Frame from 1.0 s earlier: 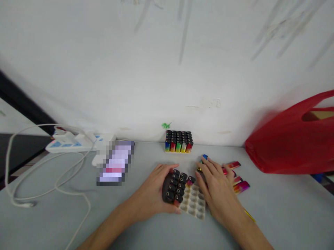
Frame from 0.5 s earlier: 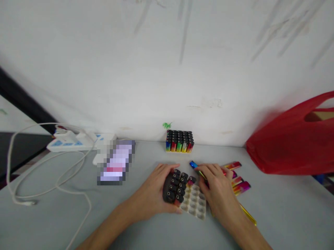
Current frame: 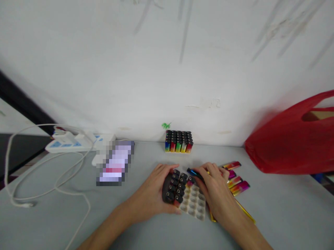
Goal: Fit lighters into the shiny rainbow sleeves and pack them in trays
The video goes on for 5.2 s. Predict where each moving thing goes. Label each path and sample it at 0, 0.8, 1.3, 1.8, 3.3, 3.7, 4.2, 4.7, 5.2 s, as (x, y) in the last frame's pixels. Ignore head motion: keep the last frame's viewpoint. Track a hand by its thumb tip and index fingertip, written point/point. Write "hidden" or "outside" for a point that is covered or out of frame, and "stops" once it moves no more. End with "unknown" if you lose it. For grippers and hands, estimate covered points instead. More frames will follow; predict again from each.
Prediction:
blue and gold lighter: (195, 174) (210, 171) (214, 177) (208, 180) (209, 180) (209, 176) (196, 180) (190, 180) (189, 180)
white tray partly filled with lighters: (186, 197) (185, 191) stops
left hand: (181, 216)/(181, 168) (180, 206)/(179, 167) stops
right hand: (198, 175)/(192, 171) (205, 164)/(200, 163) (212, 162)/(214, 188) (204, 170)/(208, 192) (204, 170)/(209, 190) (207, 163)/(203, 179) (193, 180)/(192, 180) (191, 180)/(190, 178) (196, 175)/(195, 172)

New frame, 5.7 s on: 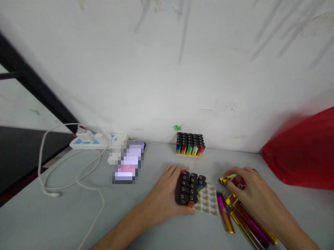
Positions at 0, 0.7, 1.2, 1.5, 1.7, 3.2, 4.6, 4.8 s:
red and gold lighter: hidden (233, 172) (229, 163) (228, 164) (226, 167) (227, 182) (214, 177) (209, 187)
right hand: (229, 176)/(228, 176) (223, 171)/(226, 174) (237, 159)/(230, 159) (232, 167)/(224, 163) (225, 170)/(218, 171) (225, 169)/(227, 195) (215, 176)/(216, 184) (209, 191)/(207, 190)

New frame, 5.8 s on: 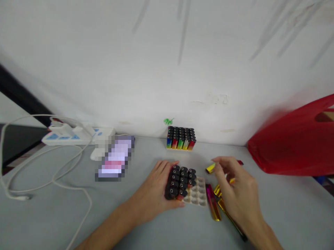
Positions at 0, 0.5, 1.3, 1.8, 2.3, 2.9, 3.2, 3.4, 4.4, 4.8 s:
magenta and gold lighter: (213, 203) (213, 203) (212, 219) (212, 228) (211, 228) (199, 209) (201, 233) (203, 239) (220, 196) (226, 171)
right hand: (216, 166)/(213, 164) (214, 172)/(216, 174) (206, 205)/(211, 199) (212, 230)/(211, 206) (211, 226)/(211, 206) (199, 208)/(208, 202) (202, 210)/(204, 197) (200, 239)/(199, 218) (217, 194)/(217, 194) (226, 163)/(214, 161)

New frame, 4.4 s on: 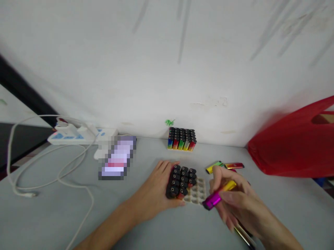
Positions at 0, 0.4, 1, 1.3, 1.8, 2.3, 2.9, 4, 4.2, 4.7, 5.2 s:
magenta and gold lighter: (219, 195) (225, 171) (222, 169) (214, 170) (218, 173) (217, 177) (217, 176) (218, 177) (217, 177) (214, 174) (201, 188)
right hand: (217, 193)/(217, 193) (225, 163)/(214, 161) (221, 166)/(218, 170) (212, 170)/(209, 175) (218, 162)/(219, 183) (213, 164)/(221, 188) (212, 164)/(218, 187) (213, 167)/(221, 189) (215, 168)/(221, 189) (215, 162)/(208, 172) (198, 192)/(195, 184)

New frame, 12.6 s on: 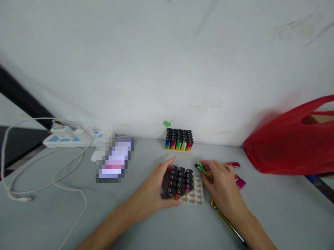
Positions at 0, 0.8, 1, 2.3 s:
green and gold lighter: (204, 171) (212, 160) (212, 168) (220, 170)
right hand: (206, 173)/(199, 166) (208, 163)/(205, 160) (216, 159)/(204, 172) (219, 160)/(222, 182)

